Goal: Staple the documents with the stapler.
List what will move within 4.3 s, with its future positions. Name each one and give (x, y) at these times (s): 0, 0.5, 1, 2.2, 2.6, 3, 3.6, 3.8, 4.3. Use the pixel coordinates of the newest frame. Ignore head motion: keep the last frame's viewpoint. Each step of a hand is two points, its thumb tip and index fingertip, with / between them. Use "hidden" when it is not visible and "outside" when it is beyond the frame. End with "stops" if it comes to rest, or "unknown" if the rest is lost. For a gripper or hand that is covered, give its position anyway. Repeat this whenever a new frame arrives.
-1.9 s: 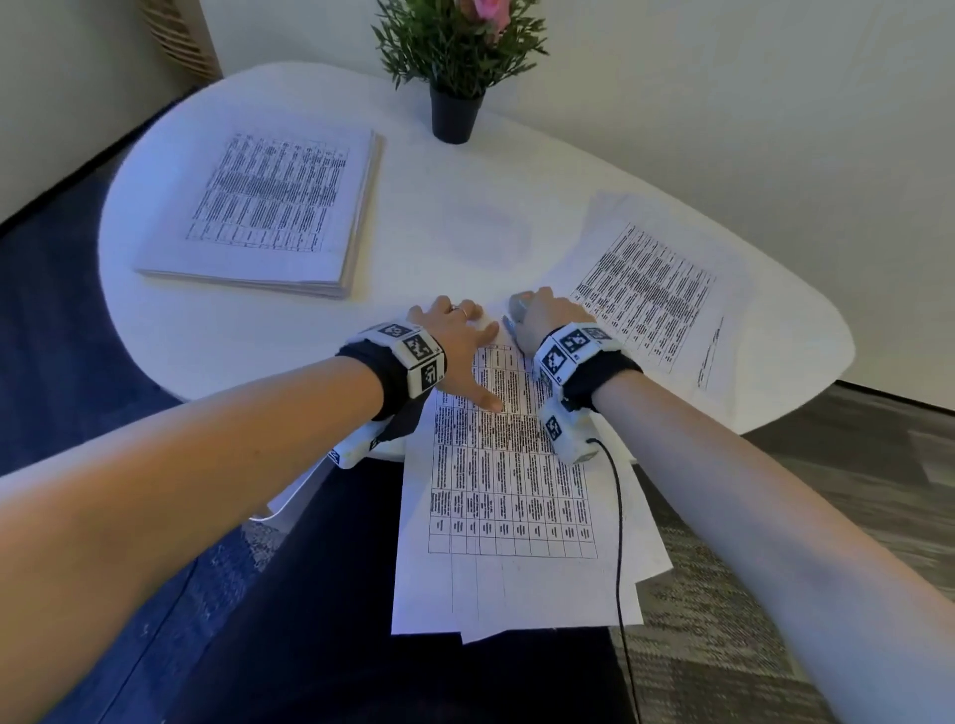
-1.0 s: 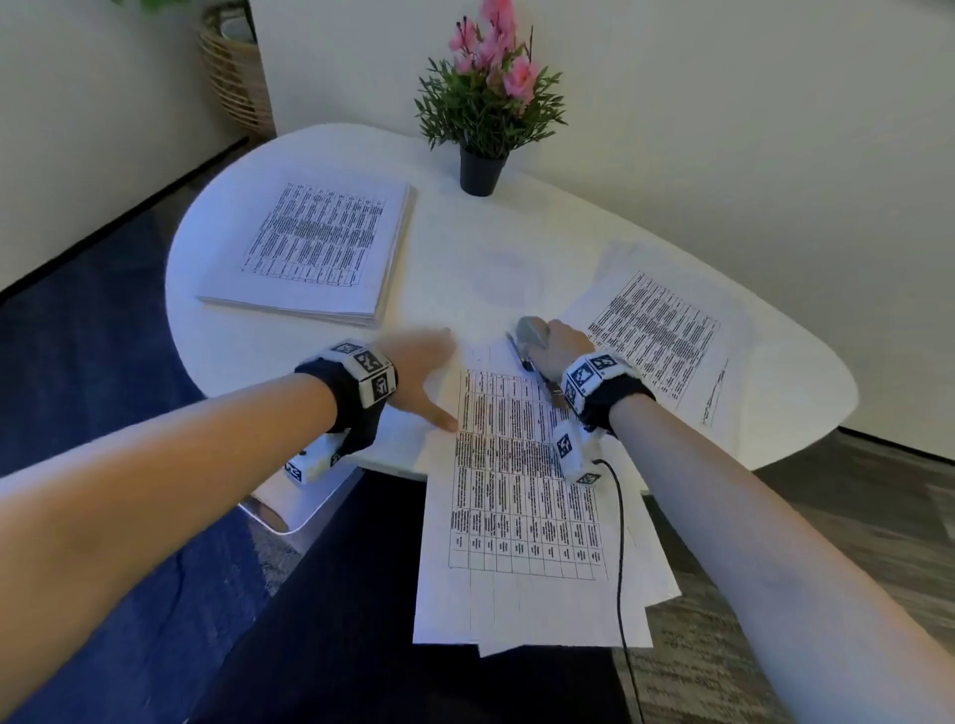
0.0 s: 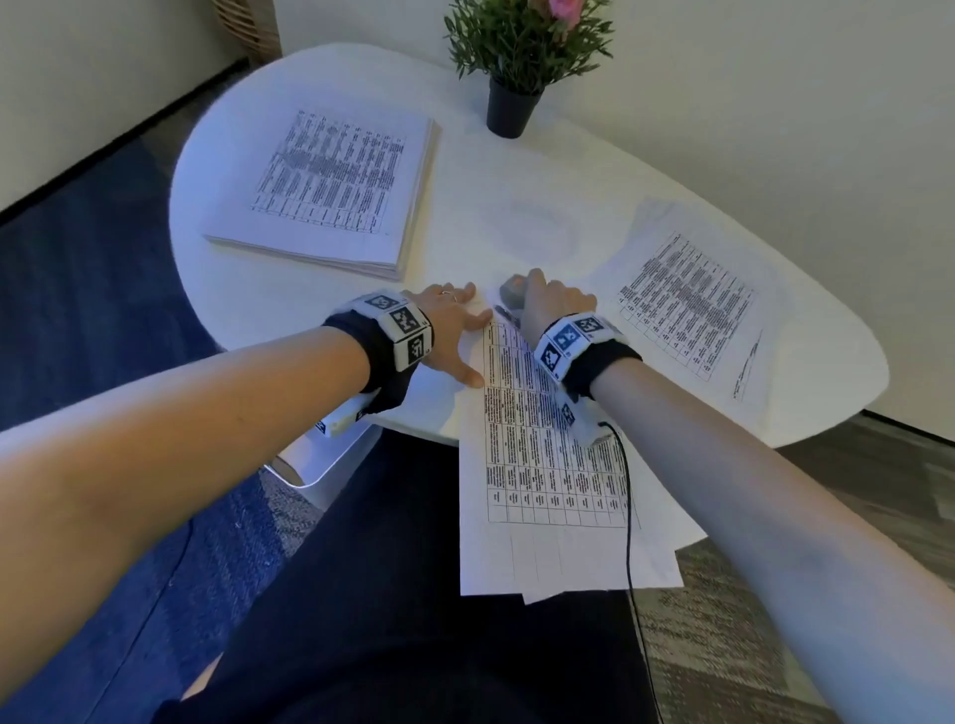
grey stapler: (516, 299) (506, 286) (499, 287) (492, 295) (491, 289) (484, 281) (487, 276) (485, 276) (483, 263)
left hand: (485, 382)/(492, 307) (486, 380)/(489, 303) (486, 377)/(469, 293) stops
right hand: (526, 311)/(537, 291) (515, 298)/(523, 280) (489, 291)/(514, 279) (495, 301)/(501, 313) (485, 296)/(510, 287) (494, 297)/(504, 276) (483, 283)/(500, 297) (484, 282)/(496, 296) (484, 264)/(495, 282)

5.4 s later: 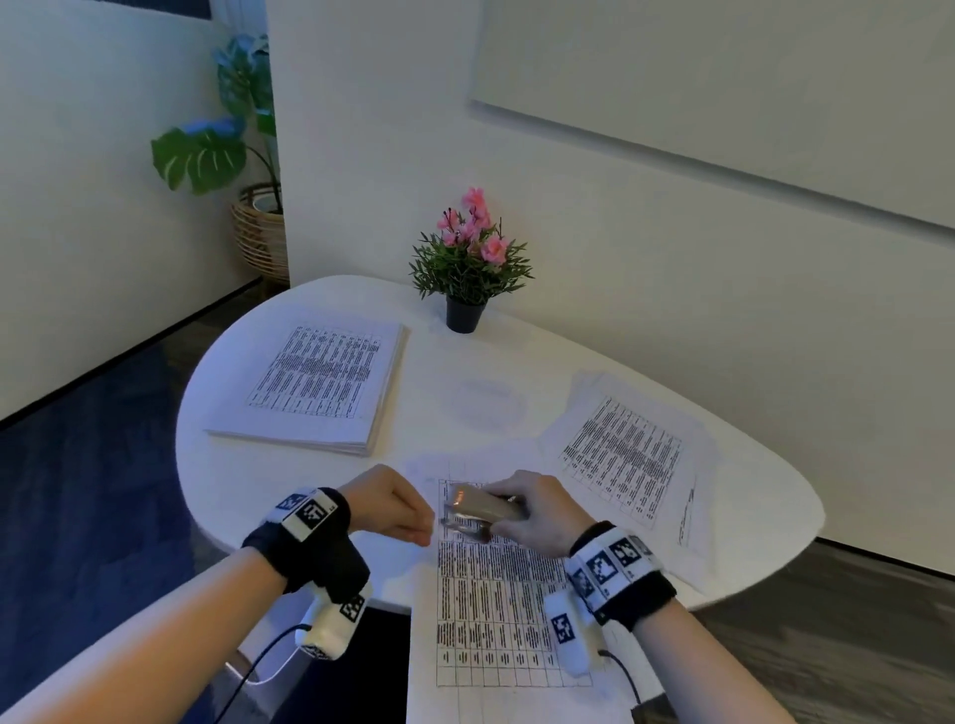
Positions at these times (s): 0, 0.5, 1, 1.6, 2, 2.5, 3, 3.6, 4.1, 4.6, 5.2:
grey stapler: (480, 509) (604, 482) (633, 503) (633, 503) (633, 503) (633, 503) (633, 503) (633, 503) (633, 503) (633, 503) (619, 486)
set of printed sheets: (507, 585) (507, 585) (497, 577) (491, 581) (469, 570) (534, 399) (530, 432) (529, 424) (513, 434) (514, 428) (444, 432)
left hand: (424, 524)/(427, 527) (240, 593)/(236, 606) (308, 547)/(307, 563) (386, 549)/(384, 522) (390, 543)/(381, 509) (482, 413)/(442, 356) (459, 344)/(429, 239) (472, 349)/(449, 297) (465, 420)/(446, 384) (465, 455)/(453, 445) (392, 457)/(390, 450)
right hand: (491, 526)/(479, 487) (611, 484)/(615, 463) (518, 586)/(593, 528) (516, 576)/(581, 515) (502, 567)/(527, 523) (569, 445)/(583, 411) (571, 408)/(588, 387) (565, 406)/(581, 393) (533, 455)/(562, 426) (506, 509)/(531, 489) (608, 465)/(641, 467)

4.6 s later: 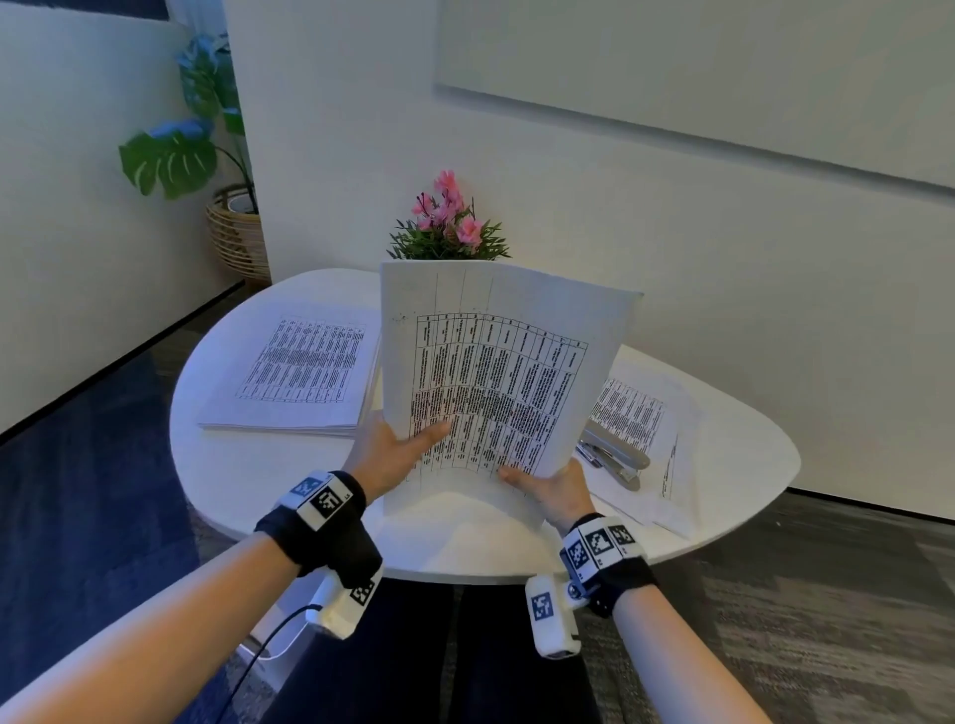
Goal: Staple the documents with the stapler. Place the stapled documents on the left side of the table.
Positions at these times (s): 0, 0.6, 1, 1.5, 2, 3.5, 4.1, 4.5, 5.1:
grey stapler: (612, 452) (600, 445) (625, 418) (706, 253) (614, 260) (542, 417) stops
set of printed sheets: (492, 391) (426, 399) (462, 455) (490, 479) (480, 487) (336, 376) (313, 361) (298, 356) (302, 361)
left hand: (449, 422)/(438, 414) (380, 429)/(377, 423) (412, 468)/(405, 453) (453, 474)/(418, 478) (451, 476)/(415, 481) (276, 391)/(276, 396) (229, 475)/(218, 454) stops
right hand: (494, 473)/(518, 454) (591, 427)/(623, 427) (616, 429)/(630, 436) (670, 217)/(662, 234) (592, 237)/(573, 254) (432, 392)/(432, 383) (370, 390)/(373, 391) (356, 384)/(358, 388) (364, 391)/(367, 391)

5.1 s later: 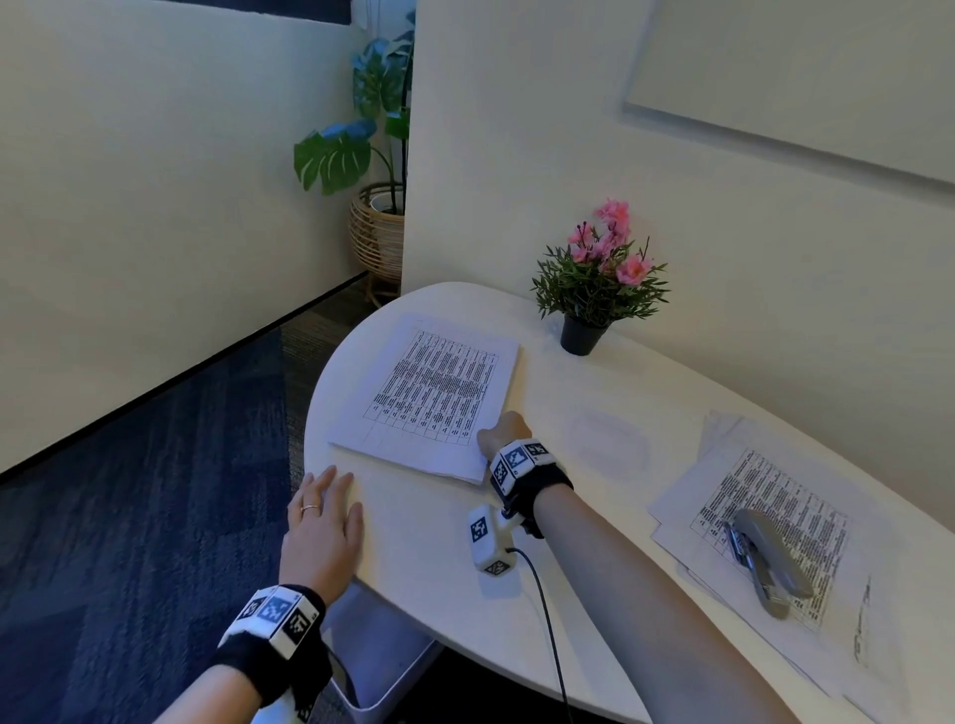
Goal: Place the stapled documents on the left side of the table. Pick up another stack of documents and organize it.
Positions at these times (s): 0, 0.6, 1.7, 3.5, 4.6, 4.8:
grey stapler: (767, 560) (767, 560) (767, 560) (767, 560) (741, 633) (690, 615)
set of printed sheets: (776, 533) (776, 533) (793, 539) (527, 490) (570, 687) (567, 692)
left hand: (355, 503)/(349, 475) (354, 504)/(346, 478) (374, 524)/(374, 494) (542, 409)/(523, 429) (561, 615)/(552, 530) (577, 625)/(554, 523)
right hand: (493, 436)/(495, 435) (529, 434)/(531, 426) (722, 524)/(736, 574) (700, 553)/(690, 544) (683, 576)/(701, 591) (645, 569)/(657, 556)

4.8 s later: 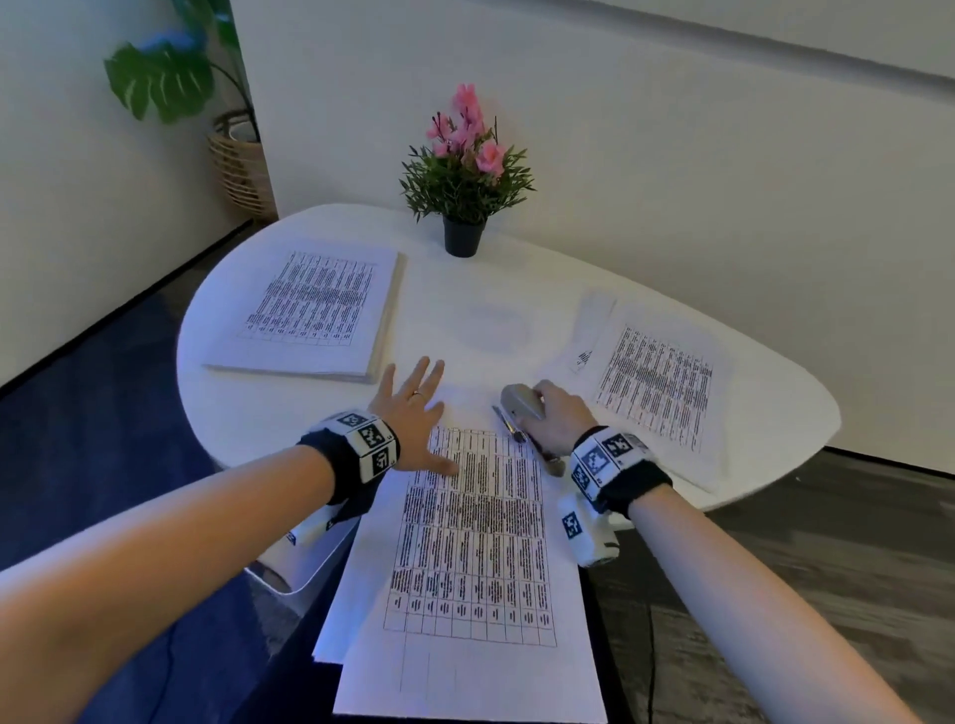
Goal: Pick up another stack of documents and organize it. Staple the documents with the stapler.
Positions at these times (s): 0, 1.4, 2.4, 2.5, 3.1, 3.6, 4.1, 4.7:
grey stapler: (527, 419) (465, 381) (449, 377) (446, 378) (441, 366) (470, 365) (469, 379) (570, 360)
set of printed sheets: (472, 533) (476, 543) (477, 545) (478, 546) (477, 549) (470, 532) (472, 512) (472, 512)
left hand: (462, 470)/(441, 398) (459, 484)/(441, 398) (449, 481)/(425, 395) (449, 483)/(425, 390) (453, 486)/(426, 395) (461, 449)/(430, 374) (469, 410)/(455, 407) (393, 356)/(395, 363)
right hand: (518, 414)/(530, 405) (463, 384)/(482, 367) (449, 382)/(462, 368) (451, 381)/(457, 362) (437, 366)/(457, 353) (464, 367)/(481, 354) (474, 402)/(460, 369) (575, 371)/(582, 355)

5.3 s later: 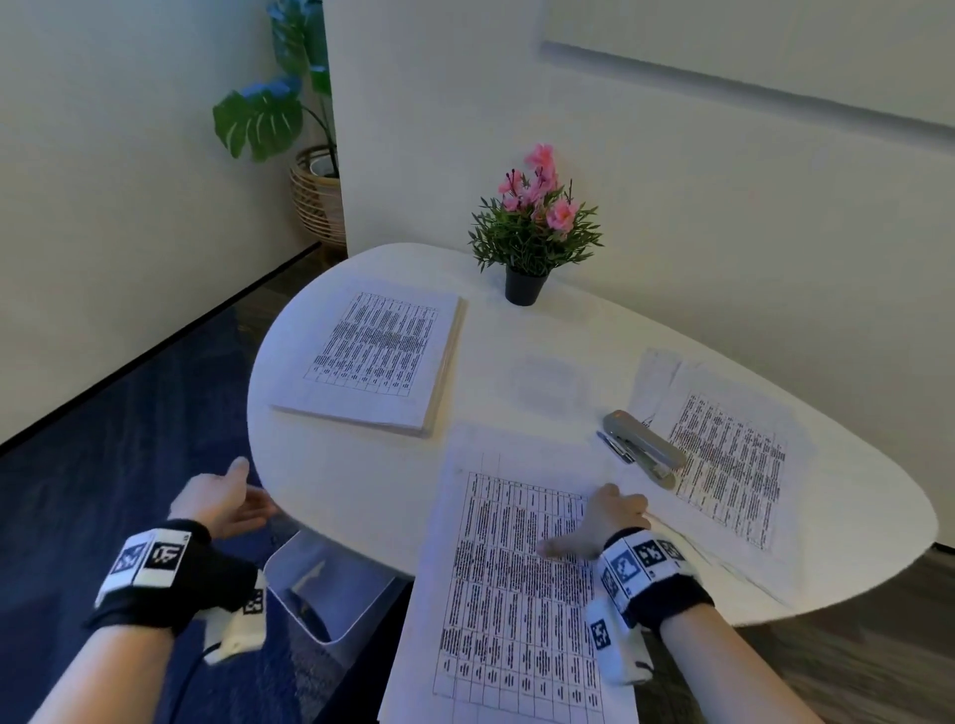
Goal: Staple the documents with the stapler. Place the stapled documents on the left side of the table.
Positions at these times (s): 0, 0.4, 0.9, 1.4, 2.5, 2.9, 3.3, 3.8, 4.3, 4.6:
grey stapler: (643, 446) (643, 446) (643, 446) (643, 446) (643, 446) (635, 440) (627, 434) (836, 315) (757, 273) (739, 293)
set of printed sheets: (518, 590) (525, 591) (522, 590) (555, 444) (574, 330) (564, 331) (521, 385) (550, 439) (573, 488) (569, 513)
left hand: (243, 460)/(262, 497) (258, 473)/(304, 531) (273, 478)/(250, 468) (495, 425)/(446, 370) (524, 290)/(506, 258) (507, 361)/(491, 352) (471, 394)/(460, 378) (499, 425)/(479, 384) (536, 457)/(529, 418) (536, 465)/(526, 433)
right hand: (528, 542)/(608, 506) (530, 545)/(604, 498) (529, 548)/(584, 537) (606, 420)/(628, 392) (600, 338)/(623, 323) (575, 368)/(616, 377) (611, 441)/(643, 448) (795, 284)/(808, 294) (731, 205)/(707, 228) (712, 227)/(697, 261)

